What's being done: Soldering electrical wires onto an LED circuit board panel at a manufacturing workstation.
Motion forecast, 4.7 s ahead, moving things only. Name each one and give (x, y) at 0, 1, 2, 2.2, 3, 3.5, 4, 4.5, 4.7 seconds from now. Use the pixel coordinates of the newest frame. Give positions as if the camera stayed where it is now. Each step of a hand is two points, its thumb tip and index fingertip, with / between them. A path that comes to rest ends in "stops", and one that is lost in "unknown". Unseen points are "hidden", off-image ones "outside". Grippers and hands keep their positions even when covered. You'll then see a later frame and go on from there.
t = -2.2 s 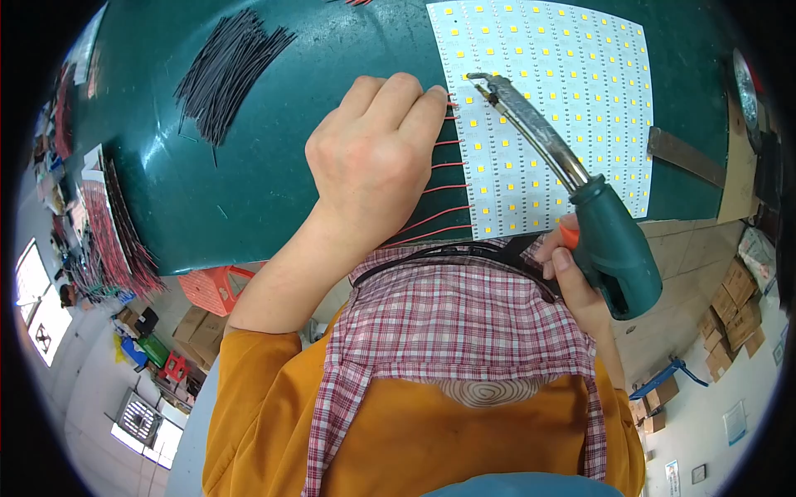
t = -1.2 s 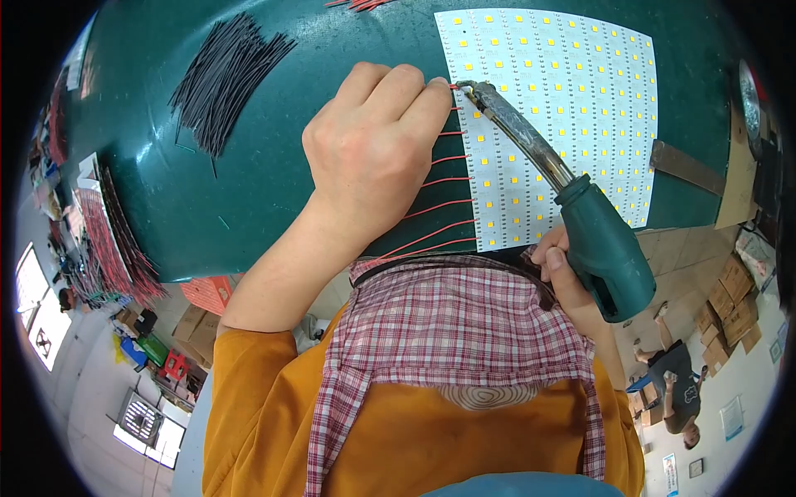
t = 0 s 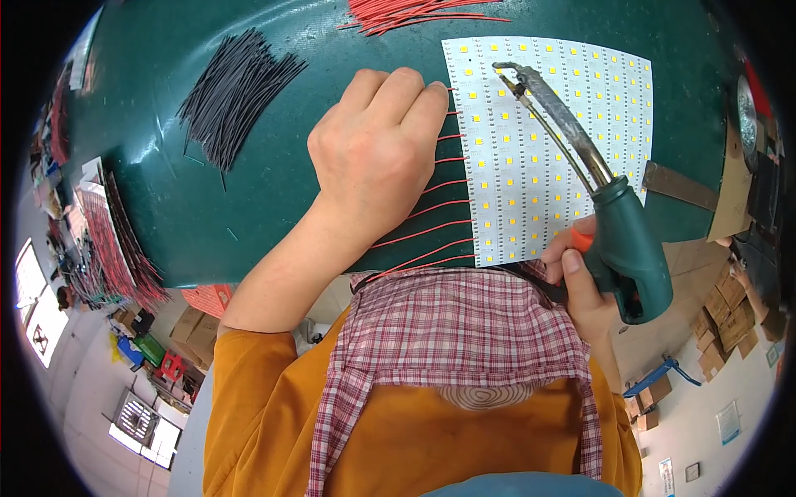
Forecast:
green soldering gun: (622, 226) (656, 231) (592, 224) (618, 218) (592, 198) (623, 200) (632, 208) (611, 217) (614, 218)
red wire: (448, 89) (390, 99) stops
red wire: hidden hidden (438, 73) (429, 76) (380, 79) stops
red wire: hidden hidden hidden hidden (449, 49) (410, 49) (374, 52) stops
small bunch of black wires: hidden hidden hidden hidden hidden hidden (222, 53) (230, 32) (222, 29)
left hand: (423, 111)/(434, 96) (444, 1)/outside (413, 88)/(414, 85) (398, 87)/(408, 79) (431, 59)/(435, 51) (420, 64)/(424, 61) (224, 58)/(218, 39) (228, 45)/(224, 38) (218, 38)/(215, 33)
right hand: (558, 254)/(561, 227) (597, 253)/(606, 218) (539, 254)/(536, 244) (549, 251)/(548, 232) (539, 243)/(538, 226) (559, 237)/(569, 202) (578, 243)/(590, 213) (562, 247)/(569, 221) (568, 249)/(576, 223)

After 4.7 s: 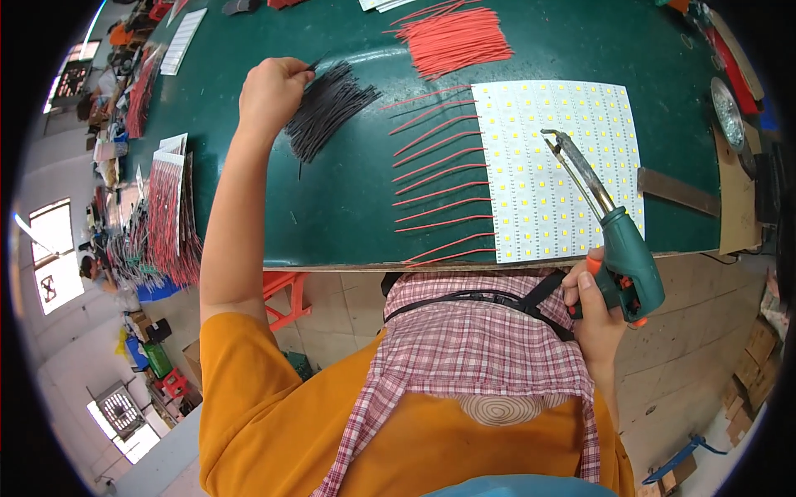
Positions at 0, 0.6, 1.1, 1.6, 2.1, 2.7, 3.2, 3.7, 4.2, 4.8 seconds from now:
green soldering gun: (623, 242) (624, 251) (627, 265) (596, 316) (593, 325) (597, 321) (594, 316) (604, 313) (593, 307) (598, 300)
small bunch of black wires: (312, 67) (320, 76) (370, 87) (489, 227) (493, 231) (492, 232) (490, 218) (490, 218) (489, 207) (489, 207)
left hand: (309, 73)/(306, 69) (312, 82)/(305, 80) (342, 114)/(351, 111) (466, 233)/(482, 226) (473, 242)/(484, 231) (472, 242)/(485, 231) (464, 226)/(484, 218) (468, 229)/(480, 220) (462, 214)/(481, 204) (463, 216)/(482, 206)
right hand: (583, 275)/(590, 252) (579, 279)/(588, 255) (582, 291)/(589, 266) (558, 333)/(561, 312) (552, 344)/(560, 324) (555, 338)/(558, 325) (554, 331)/(553, 321) (557, 327)/(556, 315) (551, 321)/(548, 310) (555, 319)/(554, 306)

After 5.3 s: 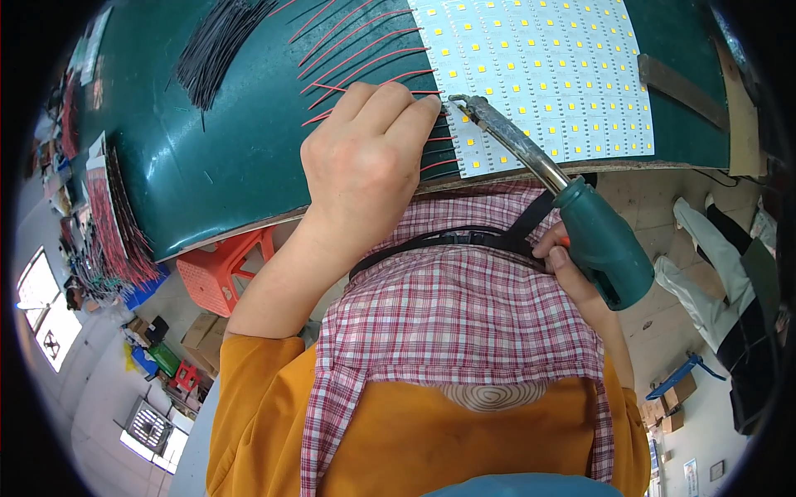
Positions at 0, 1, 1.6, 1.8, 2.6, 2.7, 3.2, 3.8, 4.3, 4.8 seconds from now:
green soldering gun: (595, 229) (630, 212) (641, 201) (637, 200) (645, 192) (643, 189) (647, 186) (640, 171) (648, 161) (625, 146)
small bunch of black wires: (444, 103) hidden (470, 55) (475, 53) (474, 52) (467, 37) (469, 37) (462, 17) (463, 21) (433, 5)
left hand: (410, 122)/(430, 106) (458, 90)/(485, 73) (427, 74)/(457, 52) (440, 70)/(461, 51) (441, 63)/(464, 46) (430, 53)/(451, 37) (433, 51)/(458, 36) (429, 32)/(447, 17) (428, 34)/(452, 18) (402, 25)/(417, 10)
right hand: (544, 251)/(539, 242) (581, 239)/(580, 219) (587, 226)/(580, 213) (582, 224)/(576, 217) (591, 214)/(585, 196) (586, 211)/(579, 198) (583, 213)/(575, 196) (580, 197)/(573, 182) (591, 189)/(582, 175) (568, 178)/(559, 165)

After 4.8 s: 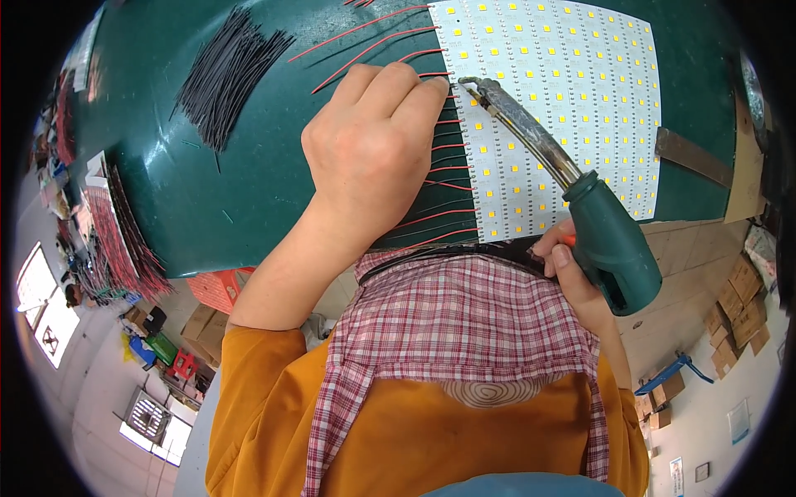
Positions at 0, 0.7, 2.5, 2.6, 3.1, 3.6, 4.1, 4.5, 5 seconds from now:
green soldering gun: (603, 226) (614, 216) (628, 210) (627, 207) (622, 214) (635, 216) (628, 195) (620, 202) (640, 209)
black wire: hidden hidden (440, 63) (456, 66) (430, 69) (427, 69) (450, 75) stops
left hand: (418, 103)/(435, 90) (418, 99)/(433, 84) (366, 58)/(385, 42) (391, 70)/(410, 54) (393, 86)/(408, 68) (392, 88)/(406, 70) (329, 36)/(341, 20) (422, 56)/(438, 46) (426, 62)/(439, 51)
right hand: (549, 250)/(544, 238) (556, 246)/(550, 236) (571, 242)/(575, 200) (569, 242)/(574, 199) (559, 245)/(554, 233) (564, 245)/(564, 223) (566, 231)/(571, 186) (557, 236)/(554, 219) (567, 240)/(570, 211)

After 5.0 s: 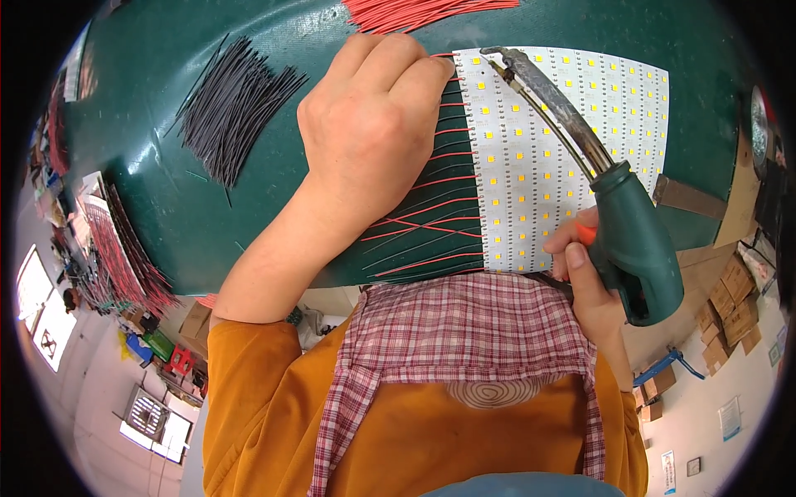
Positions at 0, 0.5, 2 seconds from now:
green soldering gun: (629, 220) (608, 211) (601, 233)
black wire: (451, 93) (451, 93) (469, 91)
left hand: (427, 77)/(440, 67) (427, 78)/(440, 68) (454, 94)/(452, 88)
right hand: (559, 247)/(562, 220) (553, 244)/(547, 230) (550, 262)/(545, 248)

